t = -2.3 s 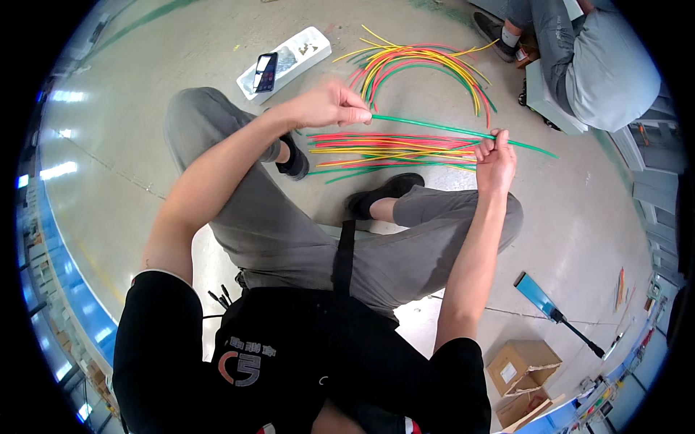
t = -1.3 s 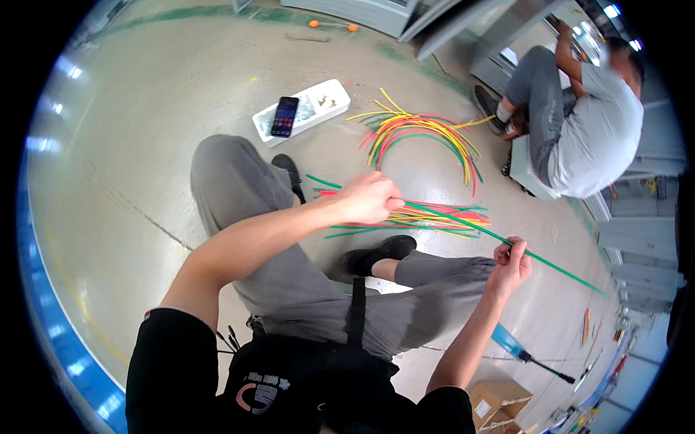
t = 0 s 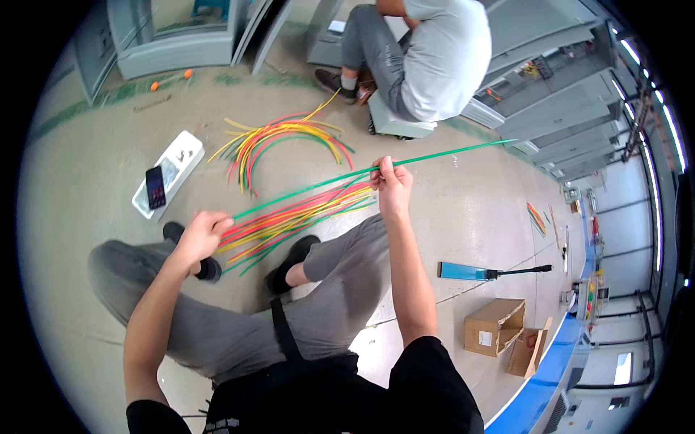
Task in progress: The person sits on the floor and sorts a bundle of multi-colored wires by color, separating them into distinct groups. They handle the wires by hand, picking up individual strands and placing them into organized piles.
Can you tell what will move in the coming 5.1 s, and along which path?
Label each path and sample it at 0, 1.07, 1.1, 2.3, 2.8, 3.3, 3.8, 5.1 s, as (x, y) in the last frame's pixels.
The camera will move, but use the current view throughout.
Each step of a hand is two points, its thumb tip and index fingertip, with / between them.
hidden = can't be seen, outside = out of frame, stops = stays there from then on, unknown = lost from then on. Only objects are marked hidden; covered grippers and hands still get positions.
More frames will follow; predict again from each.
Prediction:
green wire: (353, 174) (293, 188) (290, 186) (258, 154) (277, 190) (246, 137) hidden hidden
green wire: (291, 137) (291, 137) (291, 137) (291, 137) (291, 137) (291, 137) (287, 140) (281, 157)
left hand: (226, 224)/(226, 225) (202, 170)/(203, 165) (201, 170)/(201, 165) (242, 180)/(238, 182) (212, 189)/(212, 179) (190, 183)/(192, 164) (196, 199)/(196, 177) (246, 145)/(243, 119)
right hand: (387, 160)/(376, 167) (319, 175)/(317, 186) (317, 178)/(316, 188) (359, 149)/(348, 157) (348, 183)/(344, 195) (254, 202)/(263, 198) (258, 197)/(263, 196) (332, 129)/(319, 133)

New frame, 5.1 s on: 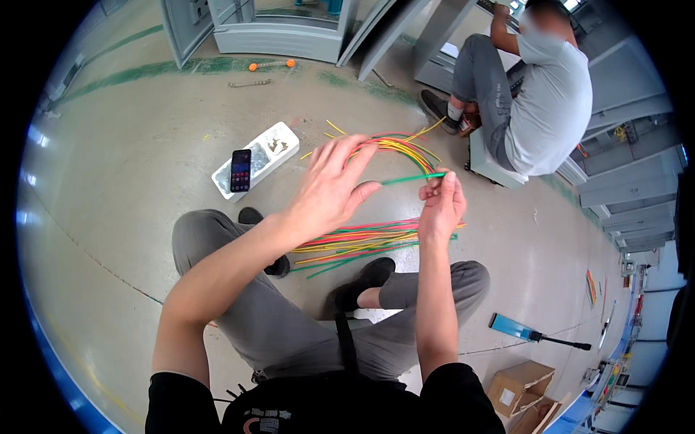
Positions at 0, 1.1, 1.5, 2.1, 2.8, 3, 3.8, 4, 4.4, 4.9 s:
green wire: (387, 182) (371, 235) (365, 232) (365, 225) (378, 222) (388, 222) (388, 221) (428, 216) (422, 217) (403, 218)
left hand: (374, 179)/(375, 151) (366, 245)/(367, 245) (359, 241)/(356, 240) (357, 235)/(356, 231) (366, 235)/(364, 232) (360, 234)/(357, 231) (356, 233)/(356, 231) (351, 223)/(348, 220) (338, 229)/(337, 231) (329, 222)/(331, 214)
right hand: (453, 176)/(439, 176) (444, 217)/(428, 224) (463, 222)/(450, 224) (472, 212)/(454, 218) (455, 210)/(433, 218) (479, 212)/(458, 219) (467, 208)/(447, 216) (465, 212)/(446, 218) (484, 209)/(467, 217) (440, 204)/(430, 214)

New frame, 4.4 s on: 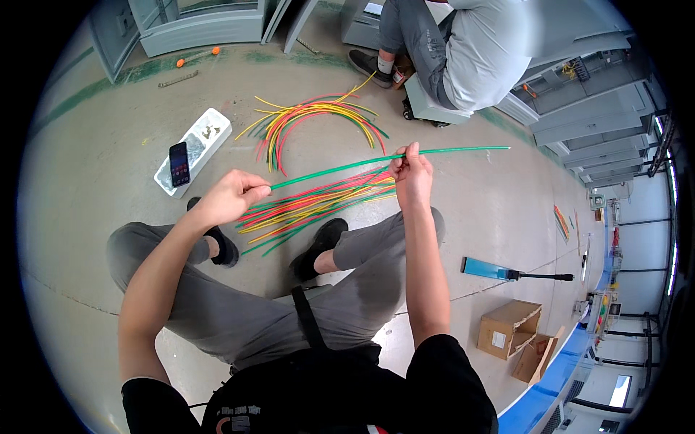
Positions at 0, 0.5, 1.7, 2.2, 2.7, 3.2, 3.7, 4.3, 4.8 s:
green wire: (356, 164) (342, 172) hidden hidden hidden hidden hidden hidden hidden
red wire: (317, 113) (317, 113) (312, 107) (262, 149) (280, 188) (203, 235) (198, 246) (260, 190) (270, 191)
left hand: (267, 189)/(268, 192) (257, 183)/(259, 177) (197, 156)/(201, 151) (283, 163)/(281, 148) (293, 189)/(303, 197) (279, 188)/(283, 207) (277, 190)/(284, 209) (280, 194)/(282, 202) (281, 196)/(283, 202)
right hand: (418, 143)/(402, 154) (376, 151)/(367, 162) (288, 157)/(289, 160) (395, 131)/(384, 135) (342, 156)/(330, 160) (355, 159)/(338, 159) (357, 151)/(336, 151) (363, 150)/(329, 158) (382, 139)/(361, 153)

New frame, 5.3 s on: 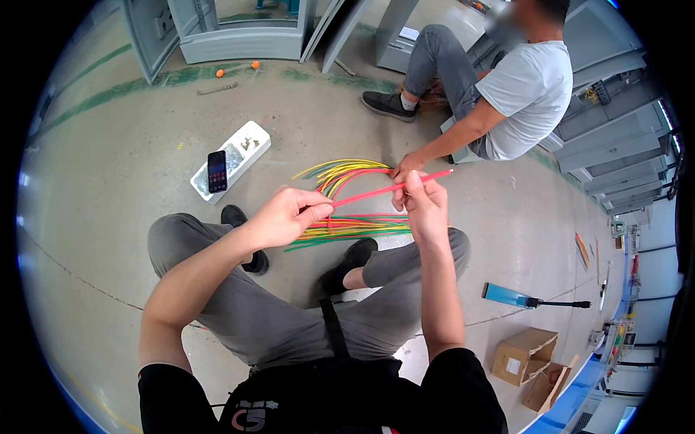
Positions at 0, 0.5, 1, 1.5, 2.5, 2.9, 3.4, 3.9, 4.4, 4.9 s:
red wire: (335, 204) (343, 194) (342, 194) (366, 187) (384, 190) (377, 190) (385, 198) (368, 199) (375, 198) (388, 201)
left hand: (329, 210)/(328, 210) (320, 203)/(316, 205) (323, 202)/(323, 203) (322, 192)/(318, 195) (306, 200)/(304, 203) (317, 197)/(314, 198) (330, 208)/(327, 210) (328, 207)/(326, 207) (324, 208)/(323, 210) (315, 208)/(314, 210)
right hand: (417, 173)/(403, 183) (428, 177)/(415, 182) (438, 174)/(422, 181) (440, 180)/(425, 187) (426, 183)/(413, 189) (419, 184)/(408, 190) (426, 185)/(416, 191) (421, 184)/(402, 192) (434, 186)/(419, 195) (460, 192)/(443, 199)

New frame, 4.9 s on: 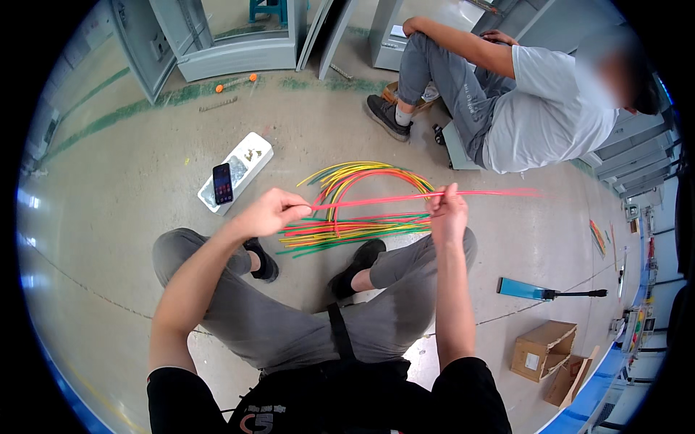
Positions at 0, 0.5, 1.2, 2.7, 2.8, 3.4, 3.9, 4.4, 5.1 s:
red wire: (382, 200) (409, 200) (426, 198) (387, 233) (380, 232) hidden hidden hidden hidden
red wire: (378, 173) (378, 173) (378, 173) (378, 173) (378, 173) (381, 170) (371, 183) (377, 178) (299, 278)
left hand: (309, 211)/(310, 213) (304, 211)/(304, 211) (294, 204)/(292, 202) (321, 237)/(318, 238) (323, 237)/(320, 237) (341, 230)/(338, 232) (309, 252)/(309, 254) (324, 218)/(328, 217) (334, 233)/(344, 245)
right hand: (456, 185)/(440, 193) (491, 191)/(477, 197) (486, 190)/(475, 199) (424, 231)/(424, 234) (422, 233)/(422, 236) (362, 240)/(358, 241) (344, 234)/(343, 234) (354, 202)/(356, 203) (400, 196)/(384, 204)

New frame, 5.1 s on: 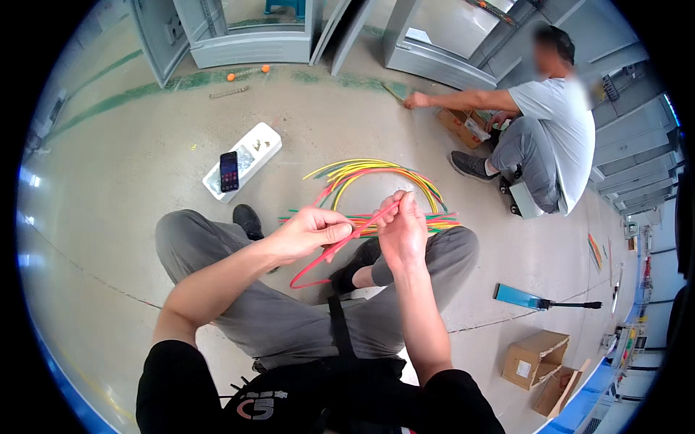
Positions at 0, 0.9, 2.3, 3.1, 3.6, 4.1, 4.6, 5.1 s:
red wire: (304, 270) (342, 216) (354, 201) (370, 192) (376, 203) (391, 198) (412, 190) (415, 205)
left hand: (347, 226)/(355, 239) (341, 217)/(342, 219) (335, 208)/(335, 208) (323, 210)/(323, 210) (323, 216)/(327, 215) (332, 212)/(332, 212) (324, 210)/(323, 207) (331, 224)/(332, 230)
right hand: (414, 194)/(397, 201) (386, 188)/(381, 189) (418, 173)/(411, 179) (420, 171)/(412, 176) (439, 173)/(423, 186) (410, 183)/(395, 196) (438, 178)/(425, 189) (488, 184)/(472, 194)

